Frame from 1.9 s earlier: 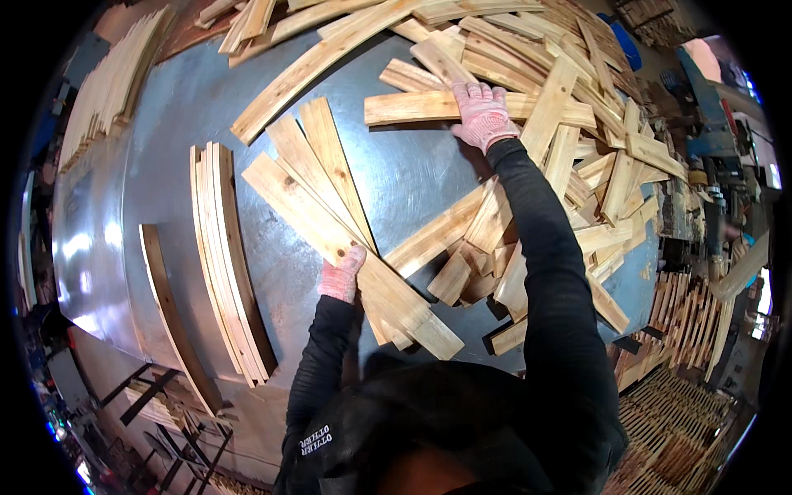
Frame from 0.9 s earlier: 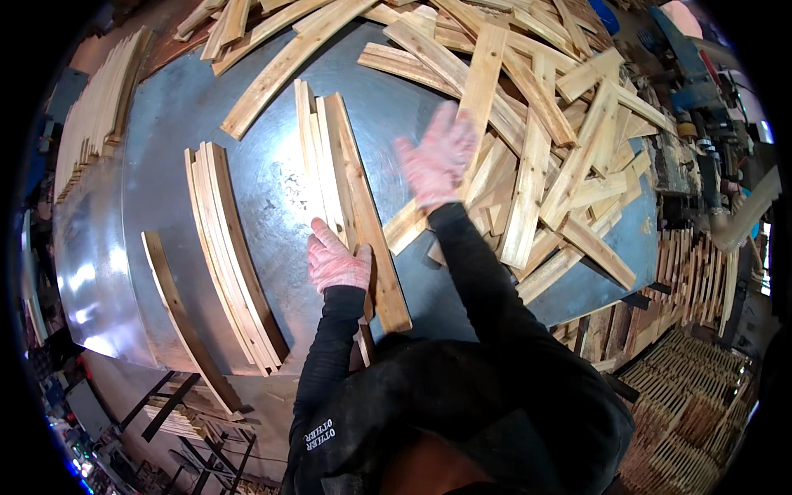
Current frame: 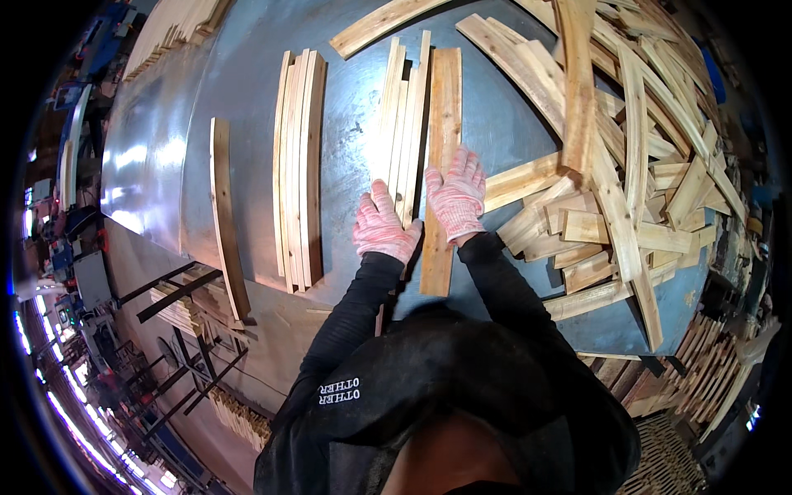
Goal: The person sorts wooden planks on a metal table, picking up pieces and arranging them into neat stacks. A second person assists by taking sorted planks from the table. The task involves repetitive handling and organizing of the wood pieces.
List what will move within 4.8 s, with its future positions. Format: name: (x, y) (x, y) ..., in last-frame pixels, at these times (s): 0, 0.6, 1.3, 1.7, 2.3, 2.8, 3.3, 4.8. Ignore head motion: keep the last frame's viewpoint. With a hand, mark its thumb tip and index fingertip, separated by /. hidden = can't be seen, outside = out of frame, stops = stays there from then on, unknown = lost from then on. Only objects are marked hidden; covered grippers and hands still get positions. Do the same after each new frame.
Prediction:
bundle of pale wooden planks: (396, 161) (386, 167) (385, 184) (332, 201) (290, 246) (325, 244) (289, 272) (403, 371)
stack of pale wooden planks: (297, 171) (297, 171) (297, 184) (296, 186) (261, 246) stops
light wooden plank: (416, 142) (404, 161) (407, 183) hidden hidden hidden hidden hidden
tan knotty plank: (442, 167) (418, 162) (420, 172) hidden hidden hidden hidden hidden
reddish wooden plank: (578, 74) (542, 44) (438, 139) (383, 162) (442, 165) (399, 185) (375, 185) (635, 287)
left hand: (417, 223)/(369, 184) (414, 224)/(368, 182) (347, 229)/(340, 222) (306, 220)/(285, 213) (301, 285)/(300, 281) (345, 293)/(322, 283) (297, 321)/(290, 322) (619, 286)/(618, 259)
right hand: (426, 169)/(454, 147) (546, 115)/(564, 85) (425, 208)/(422, 197) (371, 216)/(372, 193) (458, 235)/(464, 193) (398, 241)/(403, 221) (376, 230)/(366, 221) (575, 353)/(632, 312)

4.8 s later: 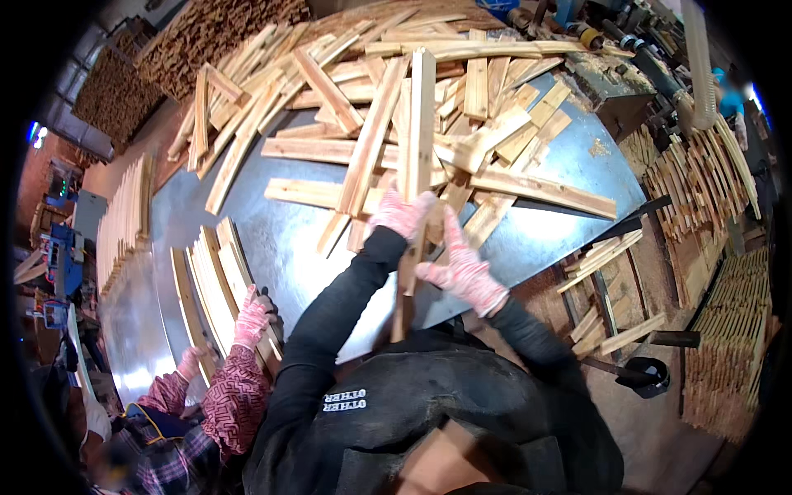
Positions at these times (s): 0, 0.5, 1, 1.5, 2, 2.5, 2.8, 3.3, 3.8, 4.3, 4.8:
reddish wooden plank: (418, 186) (484, 195) (632, 285) (594, 268) (601, 266) (596, 271) (583, 286) hidden hidden hidden hidden
brown-streaked wooden plank: (538, 189) (538, 189) (538, 189) (538, 189) (538, 189) (538, 189) (538, 189) (538, 197) (389, 190) (307, 267) (302, 252)
pale wooden plank: hidden hidden hidden hidden hidden hidden hidden (351, 200) (351, 200) (307, 233) (329, 273)
left hand: (431, 199)/(421, 188) (501, 213)/(487, 211) (510, 238)/(500, 225) (524, 247)/(509, 233) (516, 272)/(504, 259) (517, 285)/(505, 270) (530, 280)/(523, 269) (393, 254)/(388, 248) (390, 258)/(394, 239) (304, 268)/(312, 261) (298, 258)/(308, 256)
right hand: (420, 263)/(456, 202) (475, 300)/(503, 258) (605, 291)/(619, 295) (580, 270)/(588, 277) (610, 257)/(608, 269) (610, 256)/(605, 267) (611, 271)/(618, 265) (532, 199)/(528, 171) (382, 200)/(375, 181) (339, 261)/(321, 229) (292, 191)/(280, 175)

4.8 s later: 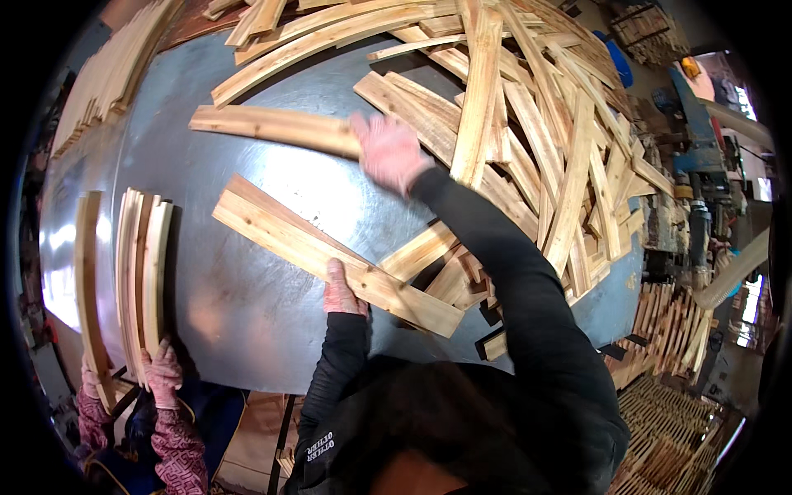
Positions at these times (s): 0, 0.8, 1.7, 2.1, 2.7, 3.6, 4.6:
brown-streaked wooden plank: (328, 241) (311, 255) (284, 263) (273, 258) (224, 287) (217, 272) (228, 300)
pale wooden plank: (337, 262) (314, 248) (295, 255) (276, 246) (233, 281) (226, 269) (237, 298)
yellowish wooden plank: (303, 131) (334, 239) (327, 241) (348, 242) (333, 224) hidden hidden
tan wooden plank: hidden hidden (318, 240) (254, 251) (240, 275) (236, 268) (244, 298)
pinkish wooden plank: hidden hidden hidden hidden hidden (399, 171) (408, 250)
left hand: (331, 261)/(337, 253) (328, 260)/(337, 249) (308, 278)/(287, 271) (292, 295)/(287, 289) (253, 342)/(212, 330) (245, 305)/(220, 296) (404, 279)/(392, 268)
right hand: (363, 161)/(357, 127) (398, 295)/(394, 247) (349, 308)/(359, 265) (337, 350)/(333, 312) (378, 276)/(379, 252) (387, 201)/(379, 181) (434, 317)/(442, 280)

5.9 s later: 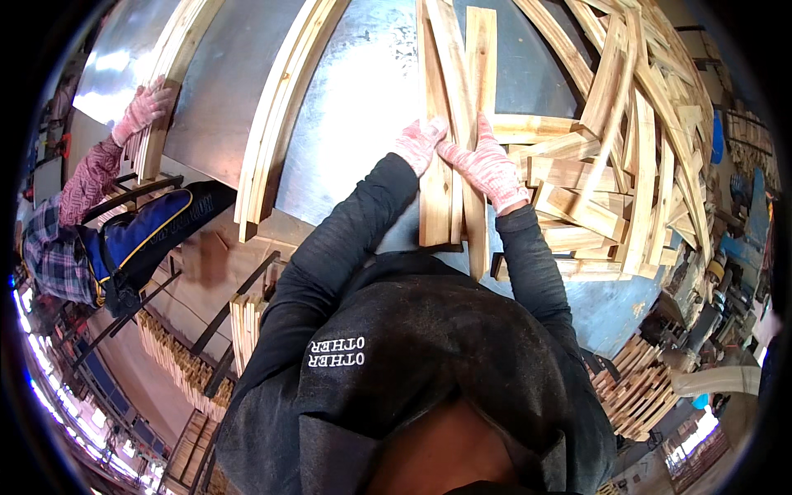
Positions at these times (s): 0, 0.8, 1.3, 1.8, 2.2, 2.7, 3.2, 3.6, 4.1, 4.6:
brown-streaked wooden plank: (272, 105) (289, 102) (273, 82) hidden hidden hidden hidden hidden hidden hidden
pale wooden plank: (282, 109) (300, 103) (289, 82) hidden hidden hidden hidden hidden hidden hidden
tan wooden plank: (291, 111) (312, 104) hidden hidden hidden hidden hidden hidden hidden hidden
pinkish wooden plank: (460, 124) (432, 125) (355, 113) (323, 109) (331, 110) (338, 104) (381, 101) (393, 106) (388, 110) (379, 101)
wide pale plank: (436, 124) (416, 100) (416, 100) (420, 101) (412, 113) hidden hidden hidden hidden hidden
pale plank with dark knot: (480, 111) (480, 111) (480, 111) (480, 111) (480, 111) (480, 111) (480, 111) (466, 111) (504, 148) (473, 135)
orange-grained plank: hidden hidden hidden hidden hidden (552, 34) (491, 95) (511, 98) stops
left hand: (443, 127)/(440, 123) (300, 152)/(267, 114) (299, 161)/(263, 150) (326, 172)/(326, 156) (343, 165)/(343, 156) (350, 165)/(348, 153) (389, 157)/(389, 148) (391, 163)/(383, 154) (377, 154)/(378, 151) (373, 156)/(407, 157)
right hand: (444, 145)/(483, 117) (419, 113)/(413, 115) (345, 94)/(349, 97) (395, 156)/(431, 121) (423, 196)/(419, 180) outside (506, 107)/(524, 89) (454, 175)/(477, 143) (509, 204)/(484, 190) (477, 196)/(499, 173)

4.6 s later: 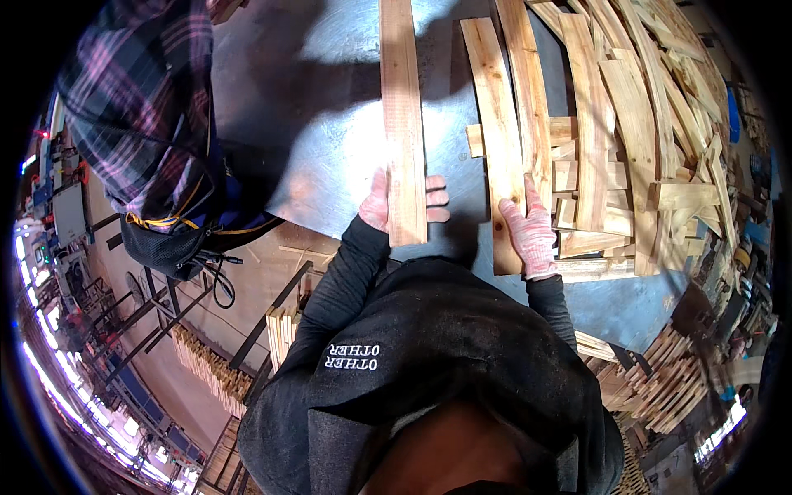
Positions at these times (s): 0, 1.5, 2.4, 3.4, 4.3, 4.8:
pale plank with dark knot: (497, 142) (498, 129) (477, 136) (460, 151) (452, 152) (460, 150)
orange-grained plank: (530, 99) (530, 99) (530, 99) (530, 95) (472, 145) (483, 145)
pale knotty plank: hidden (667, 78) (496, 134) (471, 150) (455, 159) (463, 155)
pink-streaked plank: (590, 121) (590, 121) (590, 121) (590, 121) (560, 149) (479, 155)
reddish-edged plank: hidden hidden hidden hidden (608, 160) (585, 169)
left hand: (404, 173)/(436, 170) (450, 161)/(454, 165) (475, 146)/(473, 142) (479, 158)/(456, 149) (477, 158)/(471, 151) (485, 156)/(475, 144)
right hand: (505, 203)/(525, 178) (638, 93)/(674, 86) (502, 235)/(532, 206) (503, 182)/(540, 151) (542, 197)/(577, 175) (577, 187)/(616, 167)

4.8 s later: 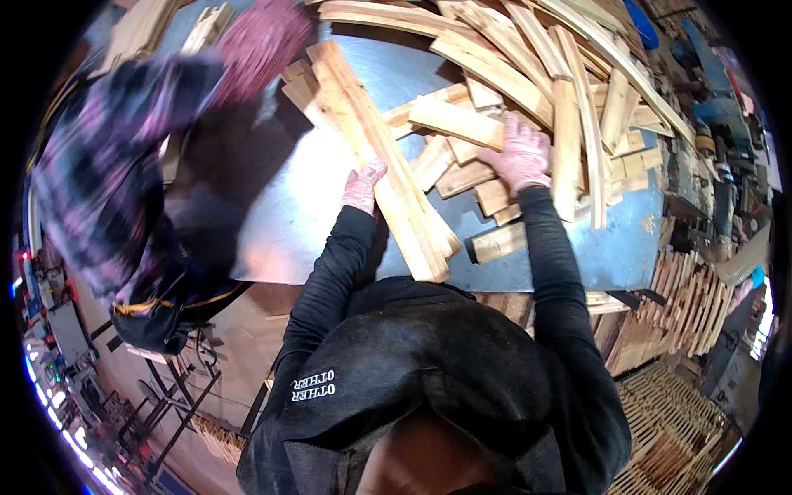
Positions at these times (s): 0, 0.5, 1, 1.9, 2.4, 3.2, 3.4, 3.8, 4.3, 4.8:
pale plank with dark knot: (361, 167) (273, 190) (275, 177) (262, 200) stops
orange-grained plank: (386, 155) (297, 190) (298, 176) (275, 204) stops
pale knotty plank: (369, 171) (285, 191) (286, 176) (266, 204) stops
pink-streaked plank: (377, 163) (304, 187) (306, 177) (272, 216) stops
reddish-edged plank: (483, 130) (477, 98) (433, 57) hidden hidden hidden hidden hidden hidden hidden
long tan plank: hidden (378, 71) (378, 71) (423, 33) (386, 143) (393, 141) (389, 139) (403, 136) (441, 156) (418, 156)
light wooden plank: hidden hidden hidden (705, 142) (581, 94) (431, 172) (422, 178) (428, 167) (451, 177) (427, 163)
smooth tan plank: hidden hidden hidden hidden hidden (530, 79) (458, 123) (432, 151) (445, 175) (430, 161)
long pale plank: hidden hidden hidden hidden hidden (612, 133) (612, 133) (612, 133) (622, 131) (448, 170)
left hand: (382, 162)/(375, 157) (294, 212)/(251, 198) (311, 236)/(262, 210) (416, 198)/(396, 151) (393, 183)/(389, 182) (414, 159)/(403, 156) (408, 163)/(399, 163) (421, 164)/(411, 162) (443, 181)/(428, 162) (443, 189)/(429, 178)
right hand: (484, 151)/(513, 114) (474, 76)/(459, 85) (312, 128)/(329, 109) (444, 111)/outside (557, 146)/(530, 119) (506, 109)/(549, 90) (456, 165)/(481, 128) (450, 231)/(462, 180) (568, 167)/(593, 148) (472, 241)/(498, 196)

